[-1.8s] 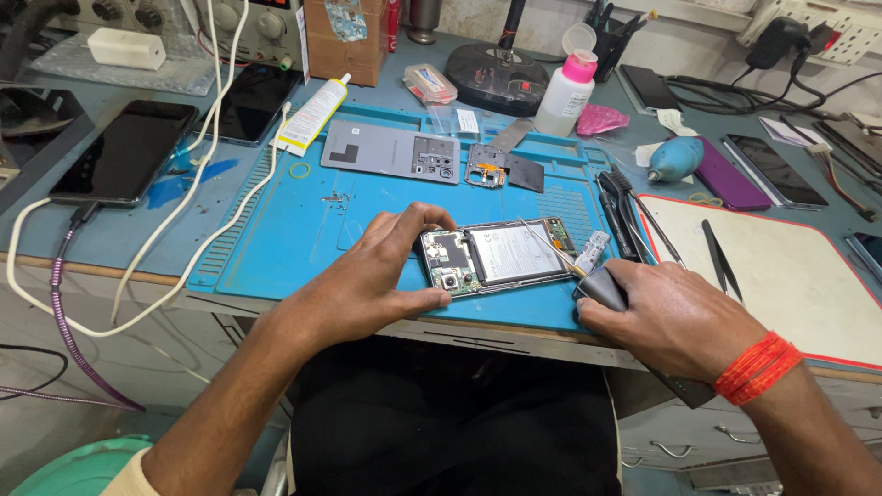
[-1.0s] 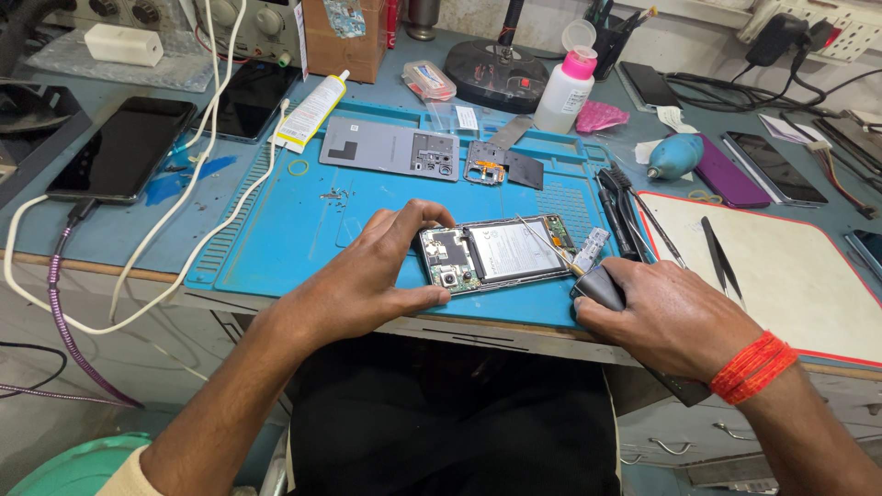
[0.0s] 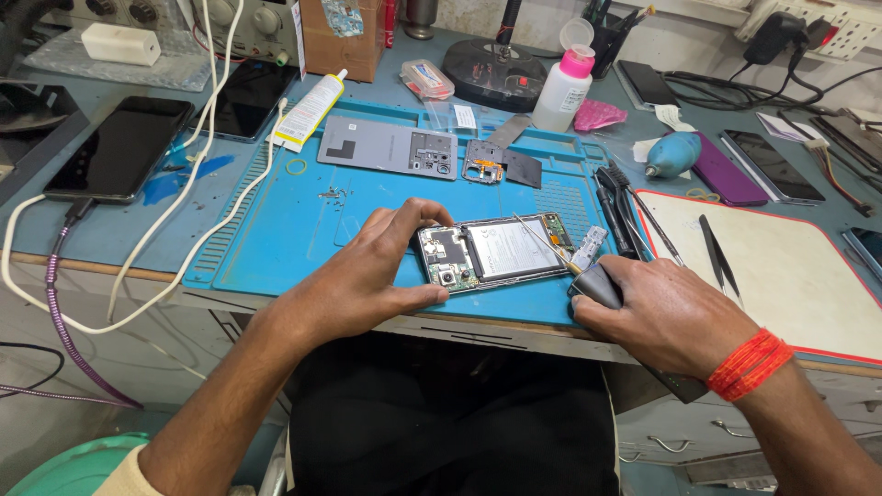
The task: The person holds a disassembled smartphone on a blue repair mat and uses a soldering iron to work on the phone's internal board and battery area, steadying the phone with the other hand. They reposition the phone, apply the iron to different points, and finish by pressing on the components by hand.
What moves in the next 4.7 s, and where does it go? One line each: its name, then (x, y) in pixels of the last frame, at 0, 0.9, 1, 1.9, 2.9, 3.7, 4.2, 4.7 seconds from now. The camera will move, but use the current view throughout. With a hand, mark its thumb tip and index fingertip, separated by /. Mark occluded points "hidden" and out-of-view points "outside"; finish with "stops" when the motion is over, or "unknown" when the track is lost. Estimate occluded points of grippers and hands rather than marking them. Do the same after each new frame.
dark handheld soldering-style tool with thin metal tip: (612, 300) (610, 301) (609, 302) (602, 300) (627, 297) (633, 333) (646, 375) (730, 393)
left hand: (446, 301)/(444, 222) (445, 301)/(445, 223) (445, 301)/(445, 222) (445, 300)/(445, 222) (445, 302)/(447, 225) (450, 292)/(459, 212) (463, 319)/(458, 316) (362, 213)/(361, 218)
right hand: (588, 316)/(610, 299) (574, 307)/(617, 303) (576, 303)/(622, 307) (568, 303)/(604, 296) (601, 303)/(644, 305) (593, 342)/(616, 334) (616, 405)/(614, 372) (679, 414)/(655, 352)

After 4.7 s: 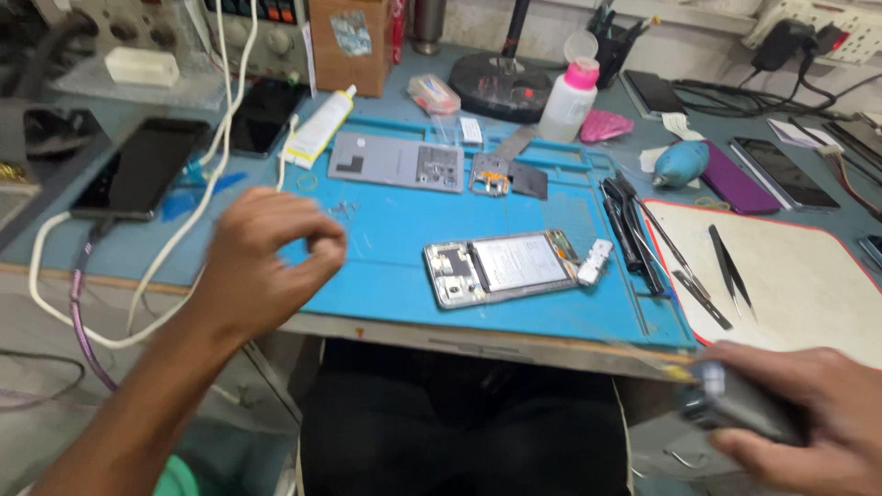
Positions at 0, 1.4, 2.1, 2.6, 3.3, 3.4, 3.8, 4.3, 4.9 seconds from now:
dark handheld soldering-style tool with thin metal tip: (744, 405) (697, 283) (733, 260) (725, 264) (736, 261) (735, 262) (731, 261) (720, 262) (694, 259)
left hand: (369, 225)/(369, 231) (436, 313)/(423, 210) (454, 309)/(463, 215) (453, 313)/(465, 228) (453, 311)/(466, 232) (453, 311)/(466, 233) (454, 312)/(466, 236) (453, 312)/(464, 238) (452, 312)/(463, 243)
right hand: (692, 426)/(666, 362) (667, 298)/(675, 267) (705, 285)/(698, 247) (700, 287)/(691, 245) (712, 287)/(701, 251) (708, 287)/(698, 246) (707, 285)/(696, 250) (692, 287)/(685, 244) (666, 287)/(660, 235)

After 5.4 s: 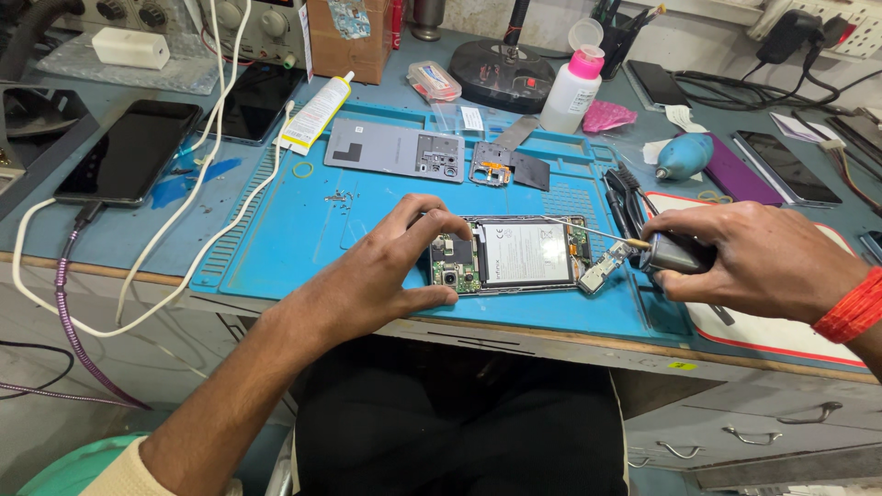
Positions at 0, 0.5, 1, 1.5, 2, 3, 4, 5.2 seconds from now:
dark handheld soldering-style tool with thin metal tip: (689, 255) (682, 254) (678, 255) (672, 258) (665, 260) (659, 262) (647, 277) (665, 301)
left hand: (452, 305)/(463, 238) (452, 305)/(463, 237) (453, 304)/(465, 236) (454, 304)/(465, 236) (455, 304)/(464, 234) (456, 304)/(464, 231) (457, 301)/(461, 226) (353, 239)/(345, 229)
right hand: (665, 282)/(658, 234) (653, 282)/(648, 234) (649, 283)/(645, 238) (636, 284)/(633, 237) (631, 287)/(626, 241) (617, 287)/(617, 238) (621, 302)/(604, 252) (635, 326)/(623, 265)

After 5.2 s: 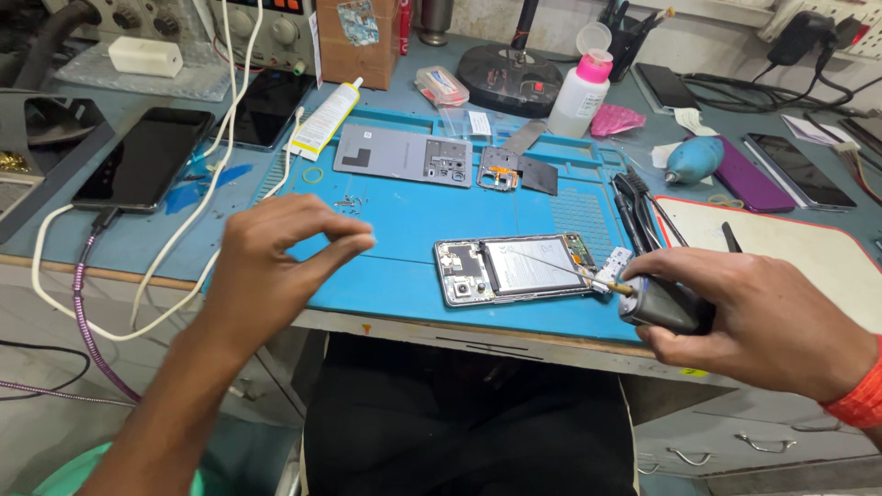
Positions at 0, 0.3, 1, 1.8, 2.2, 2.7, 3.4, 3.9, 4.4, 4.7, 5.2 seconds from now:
dark handheld soldering-style tool with thin metal tip: (675, 306) (670, 305) (678, 343) (665, 381) (676, 380) (719, 370) (706, 367) (701, 367) (699, 366) (688, 364) (719, 304)
left hand: (362, 244)/(353, 234) (226, 243)/(221, 220) (405, 290)/(408, 223) (472, 311)/(467, 228) (474, 311)/(467, 230) (459, 303)/(464, 224) (458, 304)/(465, 229) (458, 304)/(464, 231) (457, 303)/(463, 230) (454, 308)/(464, 223) (441, 307)/(452, 220)
right hand: (645, 331)/(632, 269) (637, 330)/(627, 268) (647, 365)/(643, 310) (627, 401)/(633, 352) (642, 400)/(651, 349) (681, 391)/(678, 337) (675, 391)/(675, 340) (670, 389)/(668, 338) (668, 389)/(664, 335) (658, 387)/(655, 333) (678, 303)/(683, 259)

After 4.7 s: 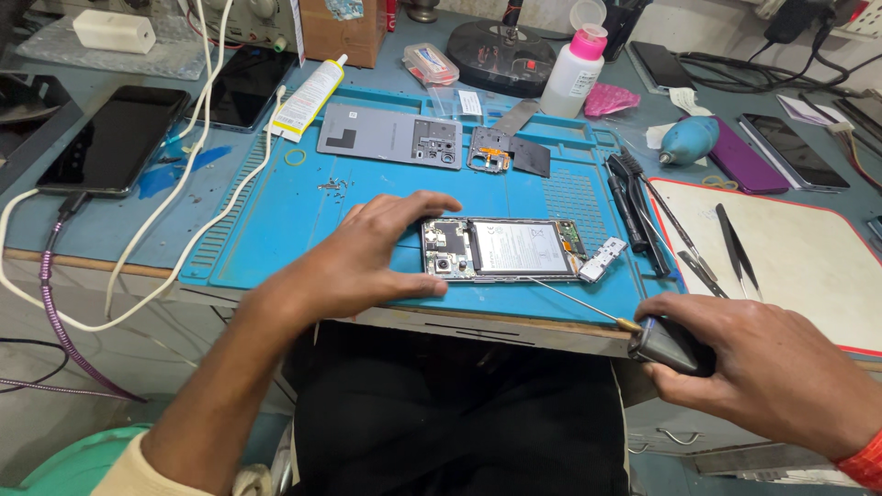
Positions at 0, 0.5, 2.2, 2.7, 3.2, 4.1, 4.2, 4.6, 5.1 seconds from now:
dark handheld soldering-style tool with thin metal tip: (679, 347) (712, 286) (667, 232) (665, 227) (676, 237) (725, 262) (733, 267) (744, 268) (736, 263)
right hand: (650, 370)/(648, 316) (671, 286)/(676, 241) (637, 215)/(646, 188) (636, 219)/(646, 190) (648, 226)/(652, 203) (689, 292)/(677, 246) (701, 295)/(684, 249) (711, 295)/(702, 252) (708, 290)/(697, 246)

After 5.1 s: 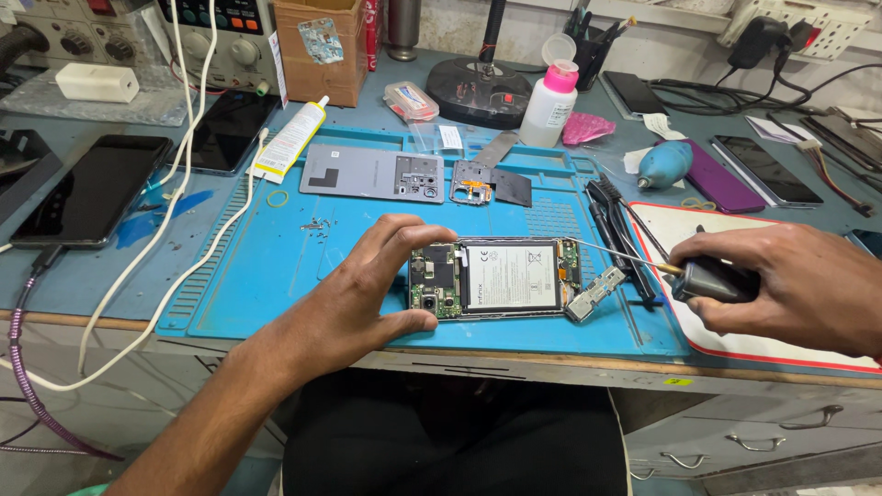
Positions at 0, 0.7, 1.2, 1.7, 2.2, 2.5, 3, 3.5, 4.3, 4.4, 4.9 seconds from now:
dark handheld soldering-style tool with thin metal tip: (722, 281) (704, 278) (681, 278) (656, 275) (625, 272) (610, 273) (586, 272) (572, 271) (575, 277) (573, 276) (604, 276)
left hand: (434, 333)/(451, 237) (435, 333)/(452, 239) (438, 333)/(455, 240) (438, 330)/(456, 240) (441, 330)/(458, 237) (443, 331)/(457, 236) (441, 331)/(453, 212) (445, 330)/(450, 204) (446, 332)/(453, 204) (447, 330)/(453, 204) (448, 329)/(442, 200)
right hand: (698, 309)/(683, 266) (677, 309)/(660, 267) (648, 303)/(638, 257) (622, 307)/(609, 255) (598, 306)/(580, 253) (582, 306)/(567, 250) (559, 306)/(546, 252) (546, 306)/(530, 253) (553, 308)/(536, 257) (549, 309)/(530, 255) (574, 301)/(559, 257)

